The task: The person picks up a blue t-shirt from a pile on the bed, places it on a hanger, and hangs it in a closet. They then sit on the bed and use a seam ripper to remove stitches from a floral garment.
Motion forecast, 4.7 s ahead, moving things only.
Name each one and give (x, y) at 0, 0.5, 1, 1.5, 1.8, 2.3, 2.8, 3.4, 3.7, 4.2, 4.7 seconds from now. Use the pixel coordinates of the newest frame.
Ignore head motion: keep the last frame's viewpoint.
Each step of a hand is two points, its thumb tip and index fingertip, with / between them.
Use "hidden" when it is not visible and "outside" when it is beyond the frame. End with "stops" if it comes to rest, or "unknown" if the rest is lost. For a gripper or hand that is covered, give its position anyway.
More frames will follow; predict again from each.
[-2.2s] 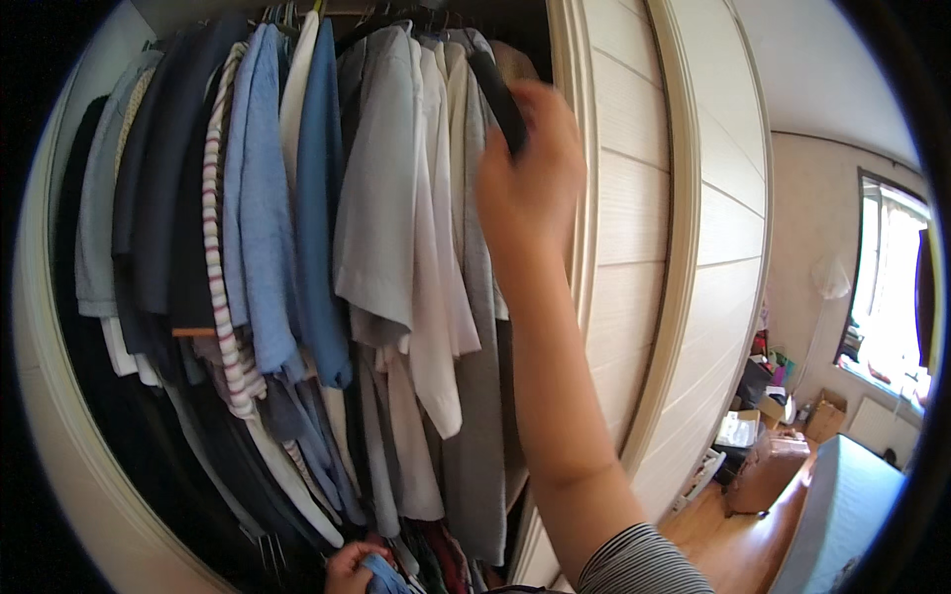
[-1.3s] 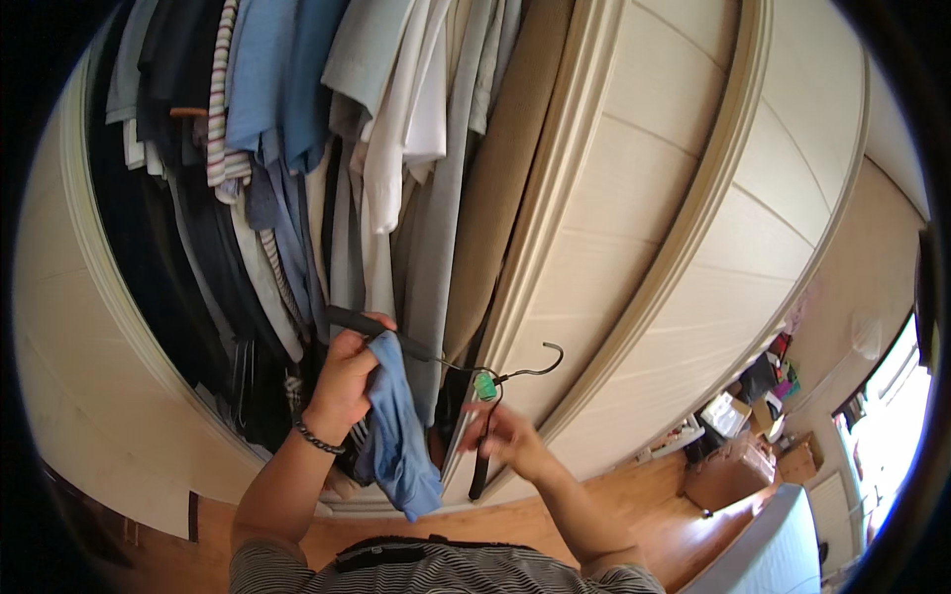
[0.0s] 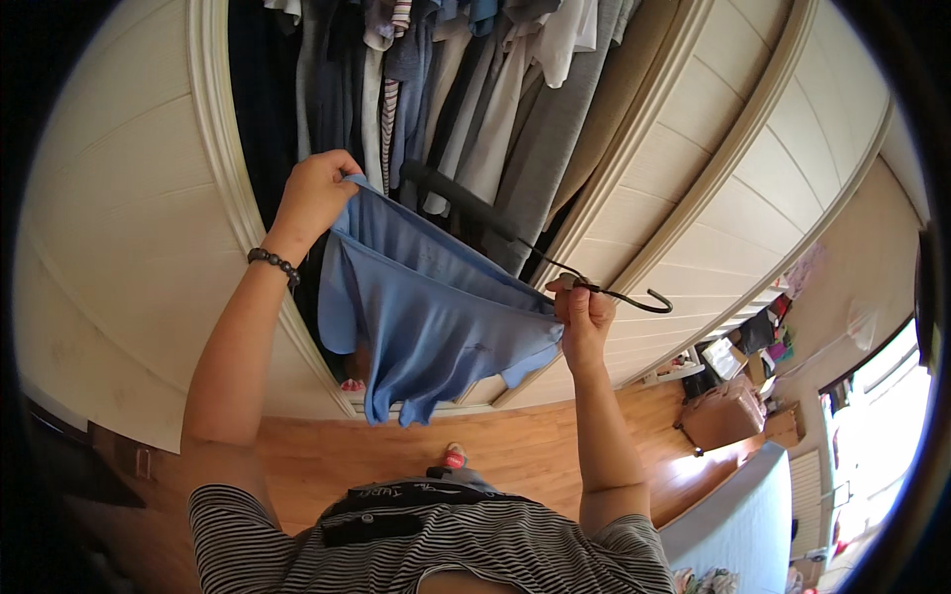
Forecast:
black clothes hanger: (562, 282) (503, 245) (603, 230) (578, 249) (572, 243) (551, 252) (581, 204) outside hidden hidden outside
blue t-shirt: (431, 319) (463, 353) (500, 332) (498, 347) (495, 348) (486, 350) (504, 319) (653, 192) (688, 90) outside outside
left hand: (352, 183)/(353, 179) (411, 224)/(418, 212) (399, 245)/(406, 237) (453, 245)/(459, 228) (451, 248)/(444, 209) (423, 223)/(432, 207) (469, 198)/(468, 182) outside outside outside outside
right hand: (579, 286)/(550, 287) (519, 246)/(513, 268) (623, 227)/(600, 255) (594, 246)/(577, 270) (586, 240)/(570, 265) (563, 254)/(553, 276) (599, 221)/(585, 231) (830, 140)/(799, 118) unknown

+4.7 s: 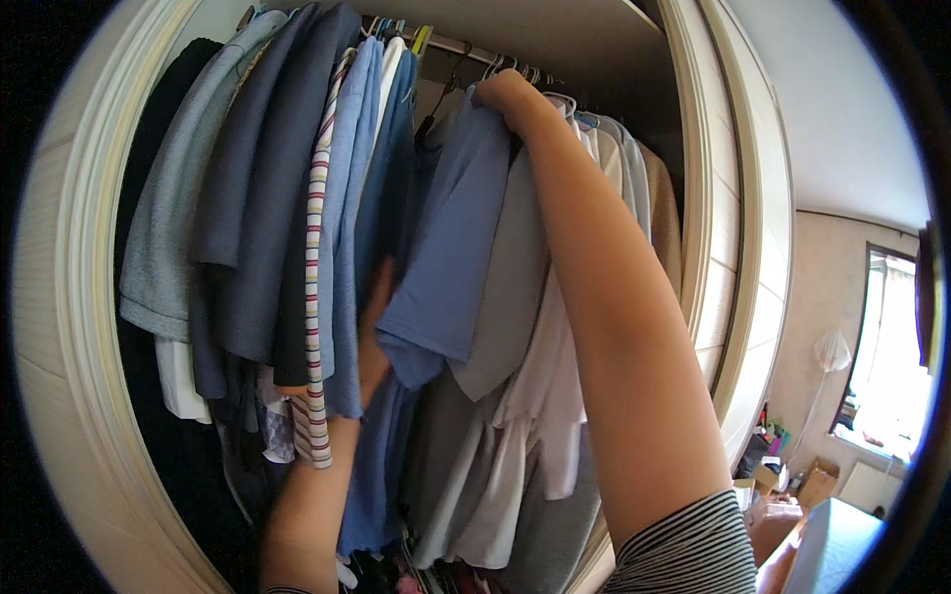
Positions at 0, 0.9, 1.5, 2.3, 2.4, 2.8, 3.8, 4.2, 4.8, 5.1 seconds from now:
blue t-shirt: (438, 267) (383, 272) stops
light gray t-shirt: (502, 290) (502, 290) (502, 290) (472, 271) (462, 263) (457, 280) (710, 241) stops
white short-sleeved shirt: (547, 371) (547, 371) (460, 298) (533, 311) (533, 311) (533, 311) (452, 344) (472, 325) (482, 374) (482, 374)
off-white t-shirt: hidden hidden (580, 254) (580, 254) (580, 254) (580, 254) (580, 254) (580, 254) (527, 196) (512, 215)
left hand: (405, 300)/(388, 259) (398, 464)/(400, 431) (395, 337)/(399, 298) (460, 112)/(465, 101) (421, 97)/(431, 83) (388, 115)/(412, 86) (476, 178)/(468, 141) (436, 172)/(464, 135) (491, 215)/(473, 207) (492, 187)/(484, 190)
right hand: (482, 106)/(483, 89) (463, 310)/(467, 228) outside/(648, 593) outside outside outside outside outside outside outside

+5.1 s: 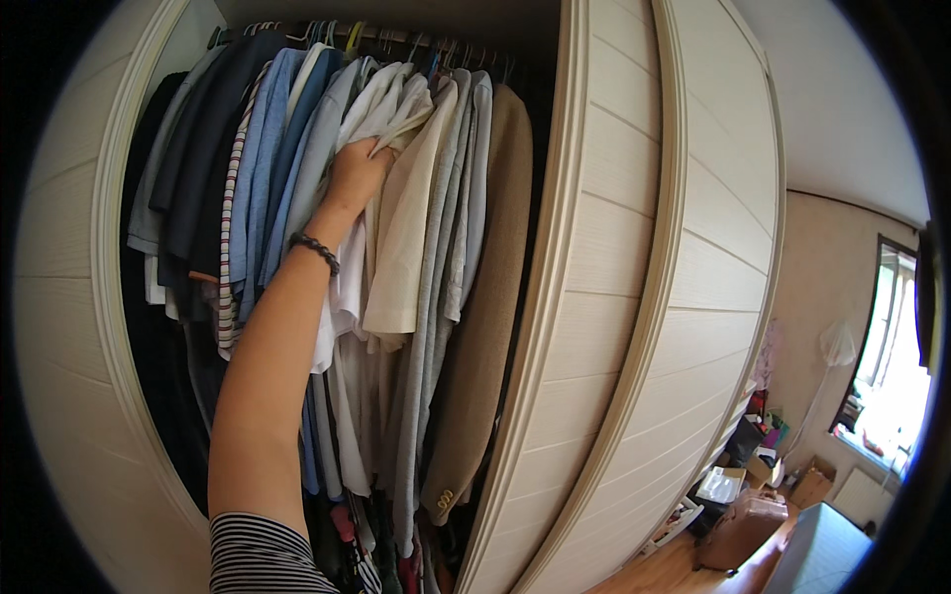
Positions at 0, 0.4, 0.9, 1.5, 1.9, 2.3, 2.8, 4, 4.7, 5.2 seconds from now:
white short-sleeved shirt: (345, 290) (345, 290) (345, 290) (345, 290) (334, 256) (327, 246) (345, 257) stops
off-white t-shirt: (389, 171) (391, 202) (410, 213) (416, 228) (407, 233) (417, 231) (415, 230) (384, 227) (400, 224) (398, 227)
left hand: (388, 151)/(386, 155) (410, 144)/(412, 147) (428, 166)/(426, 175) (419, 178)/(417, 190) (408, 182)/(412, 186) (351, 148)/(353, 129) (416, 179)/(425, 154) (393, 158)/(404, 157) (422, 146)/(430, 152) (422, 143)/(431, 157)
right hand: outside (515, 236)/(507, 206) (436, 71)/(445, 75) (444, 81)/(445, 97) (431, 111)/(440, 96) (450, 112)/(454, 93) (431, 89)/(433, 80) (417, 58)/(415, 60) (426, 78)/(428, 68) (433, 81)/(434, 68)

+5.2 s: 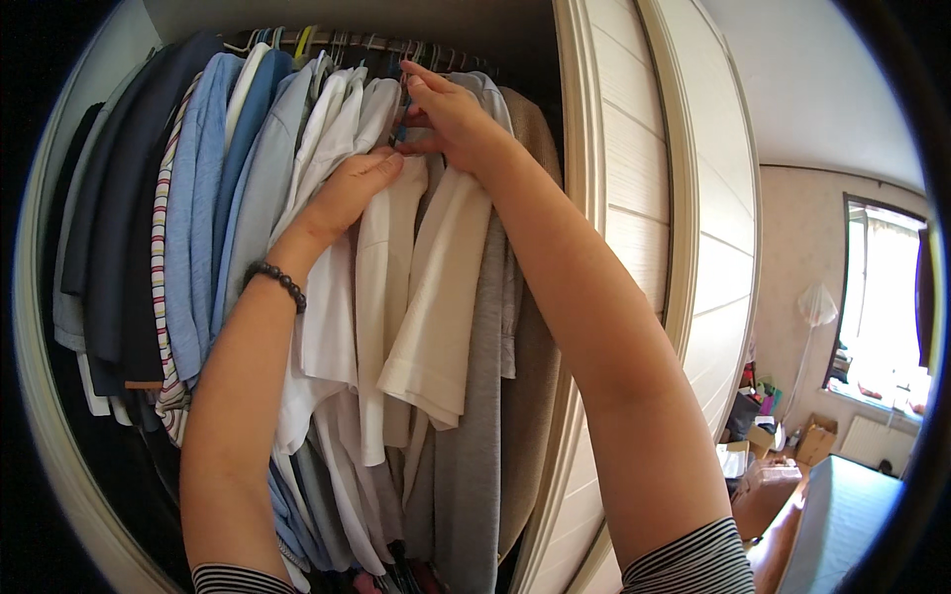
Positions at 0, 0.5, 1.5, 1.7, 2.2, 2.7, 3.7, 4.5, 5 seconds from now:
off-white t-shirt: (385, 267) (392, 260) (398, 231) (397, 214) (373, 220) (359, 178) (365, 257) (352, 240) (342, 220)
left hand: (402, 159)/(413, 175) (399, 171)/(391, 161) (418, 121)/(410, 130) (416, 58)/(410, 73) (381, 70)/(368, 76) (373, 87)/(353, 84) (371, 107)/(378, 86) (356, 101)/(369, 93) (372, 47)/(376, 46)
right hand: (409, 81)/(405, 67) (404, 86)/(402, 70) (412, 70)/(389, 76) (429, 68)/(411, 85) (392, 132)/(402, 103) (393, 232)/(397, 230) (394, 200)/(396, 185) (407, 256)/(415, 240) (410, 255)/(418, 241)

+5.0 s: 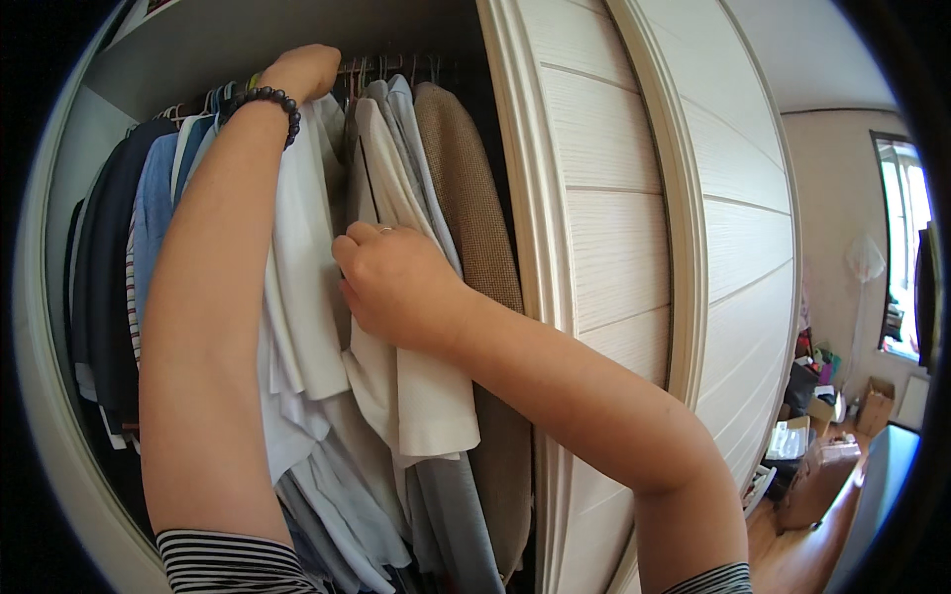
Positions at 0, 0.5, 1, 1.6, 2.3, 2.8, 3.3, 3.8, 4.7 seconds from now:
off-white t-shirt: (309, 252) (344, 301) (333, 293) (333, 293) hidden hidden hidden hidden hidden
left hand: (308, 77)/(316, 74) (374, 78)/(361, 79) (301, 231)/(292, 177) (460, 496)/(473, 449) outside unknown
right hand: (354, 282)/(360, 266) (358, 274)/(362, 259) (383, 219)/(382, 206) outside unknown

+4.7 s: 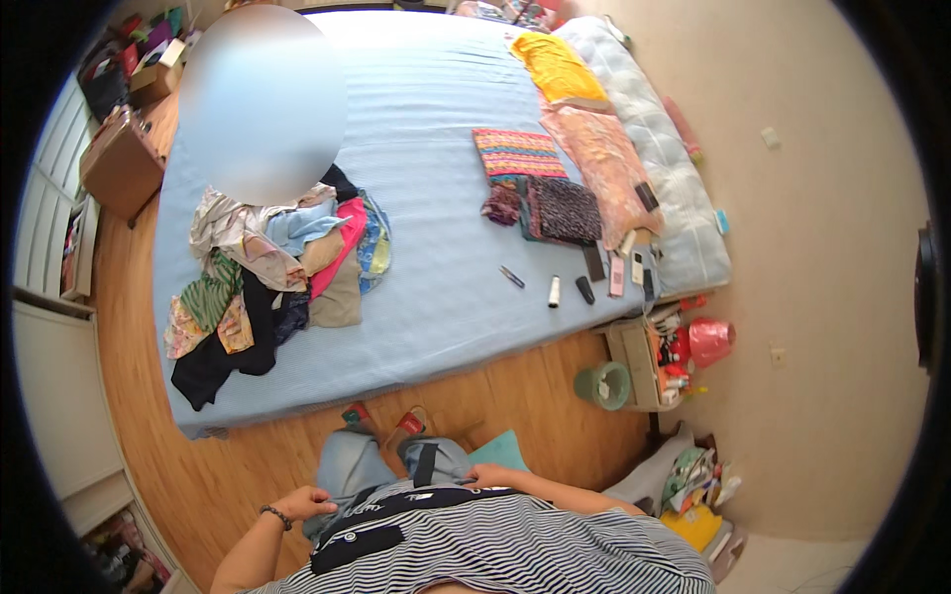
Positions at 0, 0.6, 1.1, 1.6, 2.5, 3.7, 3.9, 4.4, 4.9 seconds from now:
small stool with turquoise seat: (499, 453) (499, 453) (483, 461) (451, 442) hidden hidden hidden hidden hidden
pale floral garment: (238, 233) (238, 233) (238, 233) (238, 233) (238, 233) (394, 320) (391, 330) (389, 347) (390, 343)
light blue garment: (303, 226) (303, 226) (303, 226) (303, 226) (303, 226) (380, 302) (377, 306) (350, 291) (286, 282)
left hand: (337, 508)/(333, 510) (443, 502)/(445, 503) (460, 430)/(456, 431) (435, 409)/(431, 408) (394, 346)/(398, 339) (396, 340)/(403, 328) (379, 375)/(379, 361) (370, 398)/(359, 379) (375, 406)/(356, 387)
right hand: (461, 488)/(465, 485) (489, 452)/(486, 451) (481, 464)/(476, 461) (475, 438)/(471, 434) (447, 369)/(445, 364) (450, 357)/(453, 335) (430, 343)/(433, 319) (358, 257)/(358, 262) (430, 328)/(436, 298)

